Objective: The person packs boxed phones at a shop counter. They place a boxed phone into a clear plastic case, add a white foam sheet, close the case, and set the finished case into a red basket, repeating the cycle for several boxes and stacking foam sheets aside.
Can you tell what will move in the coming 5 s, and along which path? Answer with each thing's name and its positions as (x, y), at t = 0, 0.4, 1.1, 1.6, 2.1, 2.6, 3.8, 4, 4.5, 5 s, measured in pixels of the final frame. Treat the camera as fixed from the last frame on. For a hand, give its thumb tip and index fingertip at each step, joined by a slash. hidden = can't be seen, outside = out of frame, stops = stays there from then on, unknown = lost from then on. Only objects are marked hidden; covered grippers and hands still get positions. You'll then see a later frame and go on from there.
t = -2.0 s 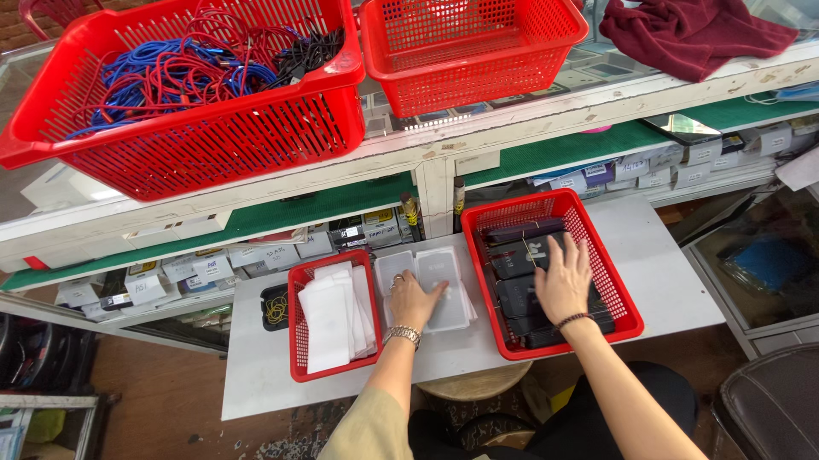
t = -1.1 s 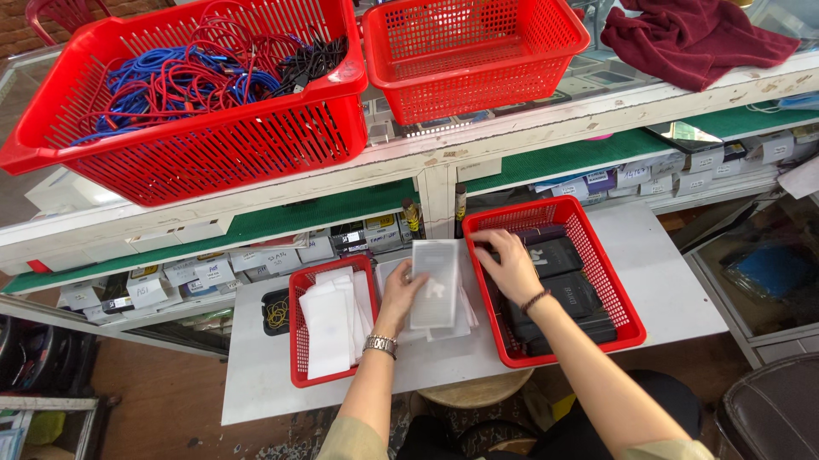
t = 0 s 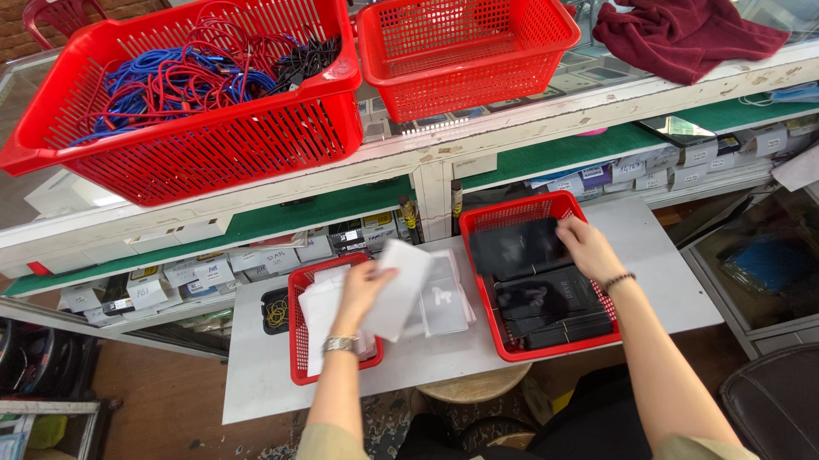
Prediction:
white foam sleeve: (397, 290) (332, 320) (331, 324) (331, 324) (331, 324) hidden hidden hidden hidden hidden
white foam sleeve: (443, 294) (443, 294) (432, 290) (435, 286) (438, 285) (331, 323) (329, 326) (329, 326) (329, 326) hidden
white foam sleeve: hidden hidden hidden hidden hidden (442, 293) (440, 292) (422, 293) (444, 287) (382, 287)
black glass screen protector: (518, 247) (535, 293) (530, 294) (530, 294) (530, 294) hidden hidden hidden hidden hidden
black glass screen protector: (443, 294) (443, 294) (432, 290) (435, 286) (438, 285) (538, 288) (533, 295) stops
black glass screen protector: hidden hidden hidden hidden hidden (442, 293) (440, 292) (422, 293) (444, 287) (526, 247)
left hand: (393, 272)/(389, 271) (323, 301)/(308, 299) (434, 284)/(418, 283) (438, 283)/(442, 280) (437, 283)/(436, 282) (324, 322)/(295, 305) (443, 292)/(429, 287) (424, 291)/(416, 280) (442, 288)/(444, 284) (377, 285)/(375, 280)
right hand: (559, 231)/(557, 231) (573, 272)/(580, 264) (503, 277)/(502, 255) (467, 244)/(458, 244) (469, 249)/(470, 240) (568, 273)/(573, 256) (545, 290)/(556, 262) (535, 279)/(543, 254) (472, 256)/(465, 252) (559, 232)/(561, 236)

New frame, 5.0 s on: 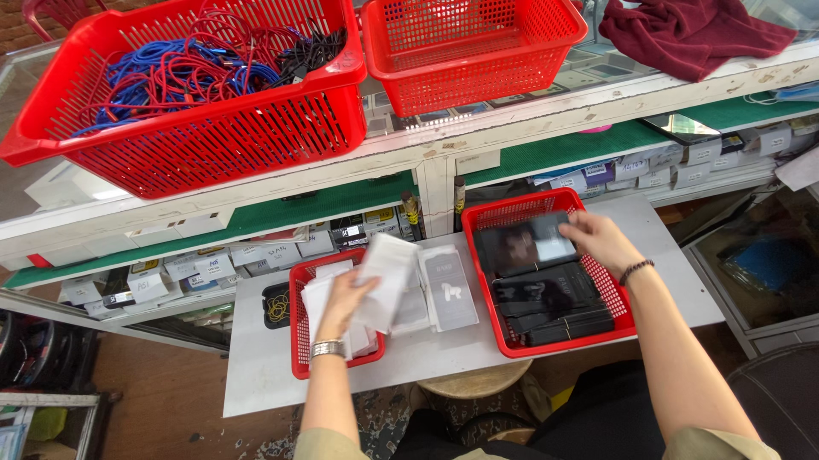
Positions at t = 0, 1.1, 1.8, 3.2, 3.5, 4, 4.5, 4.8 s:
white foam sleeve: (383, 282) (328, 321) (328, 321) (328, 321) hidden hidden hidden hidden
white foam sleeve: (449, 287) (445, 287) (440, 288) (418, 281) (337, 305) (330, 316) stops
black glass screen protector: (527, 244) (531, 293) (531, 293) (531, 293) (531, 293) (531, 293) hidden hidden
stack of black screen protectors: (537, 294) (537, 294) (537, 294) (537, 294) (537, 294) (537, 294) (543, 293) (555, 285)
left hand: (378, 280)/(376, 275) (446, 289)/(421, 281) (450, 280)/(403, 254) (416, 270)/(402, 258) (328, 285)/(309, 284) (445, 265)/(438, 249) (533, 331)/(527, 276) (528, 333)/(522, 266)
right hand: (561, 229)/(562, 233) (520, 272)/(525, 246) (489, 261)/(490, 244) (548, 278)/(556, 240) (506, 267)/(509, 243) (557, 268)/(582, 252) (546, 273)/(580, 264) (553, 277)/(559, 266)

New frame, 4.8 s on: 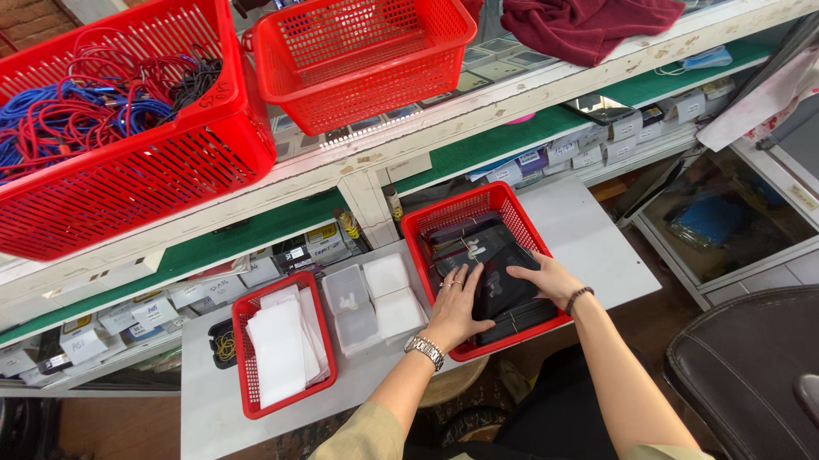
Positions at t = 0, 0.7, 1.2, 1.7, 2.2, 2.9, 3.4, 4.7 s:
stack of black screen protectors: (504, 281) (466, 238) (465, 240) (458, 240) (397, 248) (358, 277) (351, 282) (372, 283)
left hand: (493, 328)/(478, 262) (493, 260)/(444, 221) (488, 248)/(447, 225) (485, 232)/(443, 232) (407, 224)/(389, 245) (251, 335)/(252, 331) (258, 336)/(252, 329) (361, 262)/(394, 268)
right hand: (508, 269)/(514, 255) (466, 237)/(467, 216) (468, 253)/(501, 223) (454, 269)/(491, 232) (431, 254)/(426, 219) (362, 319)/(376, 258) (356, 325)/(371, 266) (420, 261)/(427, 256)

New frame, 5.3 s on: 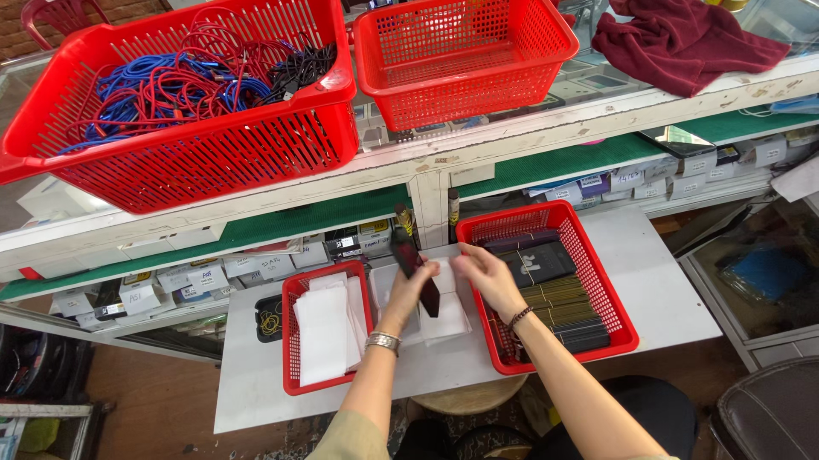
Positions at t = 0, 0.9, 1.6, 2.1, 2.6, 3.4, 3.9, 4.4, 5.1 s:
stack of black screen protectors: (415, 271) (438, 272) (430, 290) (442, 301) (485, 297) (526, 258) (526, 247) (524, 257) (524, 257)
left hand: (431, 264)/(431, 257) (462, 307)/(448, 272) (422, 275)/(456, 279) (450, 302)/(446, 281) (480, 268)/(499, 298) (492, 298)/(482, 249) (488, 286)/(484, 246) (456, 274)/(441, 248) (351, 312)/(312, 320)
right hand: (462, 263)/(463, 247) (430, 300)/(442, 250) (496, 229)/(465, 256) (478, 219)/(453, 255) (503, 264)/(494, 252) (540, 263)/(556, 254) (539, 258)/(550, 239) (496, 242)/(500, 225) (398, 298)/(395, 291)

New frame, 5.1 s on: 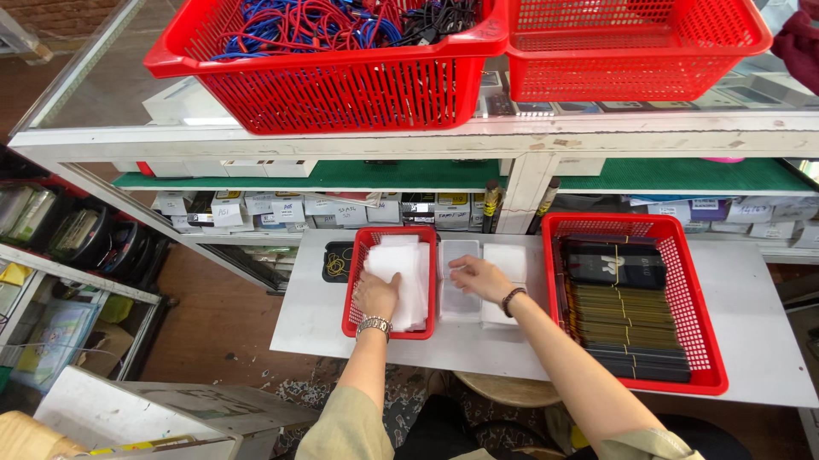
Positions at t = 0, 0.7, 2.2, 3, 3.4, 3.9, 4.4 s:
stack of white foam sleeves: (397, 281) (401, 282) (397, 264) (476, 259) (468, 254) (476, 269) (489, 274)
left hand: (401, 273)/(363, 270) (417, 274)/(377, 287) (402, 263)/(397, 258) (419, 238)/(431, 230) (404, 230)/(423, 219) (424, 240)/(442, 231) (457, 248)/(457, 244)
right hand: (451, 272)/(449, 265) (423, 295)/(421, 263) (424, 266)/(445, 235) (480, 296)/(486, 233) (480, 280)/(484, 246) (471, 303)/(480, 234) (457, 310)/(477, 244)

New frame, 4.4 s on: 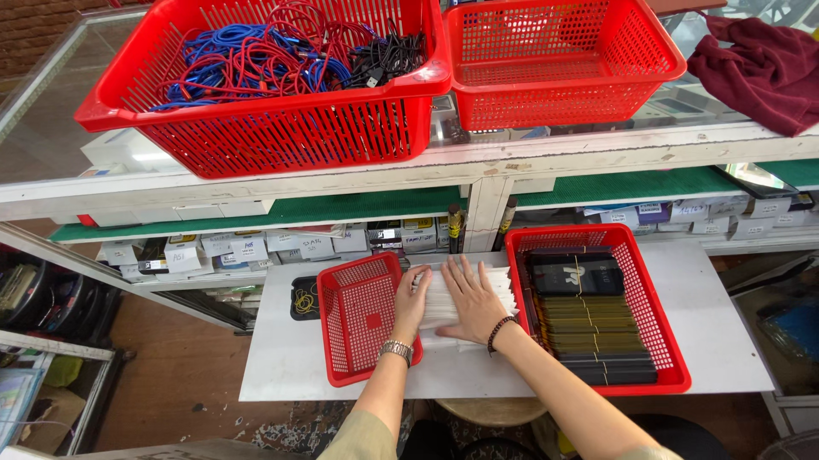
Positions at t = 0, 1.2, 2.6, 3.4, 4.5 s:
stack of white foam sleeves: (463, 296) (448, 293) (441, 274) (480, 269) (453, 333)
left hand: (429, 270)/(429, 265) (405, 262)/(419, 260) (411, 265)/(401, 254) (421, 253)/(457, 258) (460, 333)/(468, 292)
right hand: (437, 333)/(448, 264) (464, 313)/(458, 273) (449, 266)/(435, 269) (492, 260)/(474, 259) (513, 265)/(474, 228)

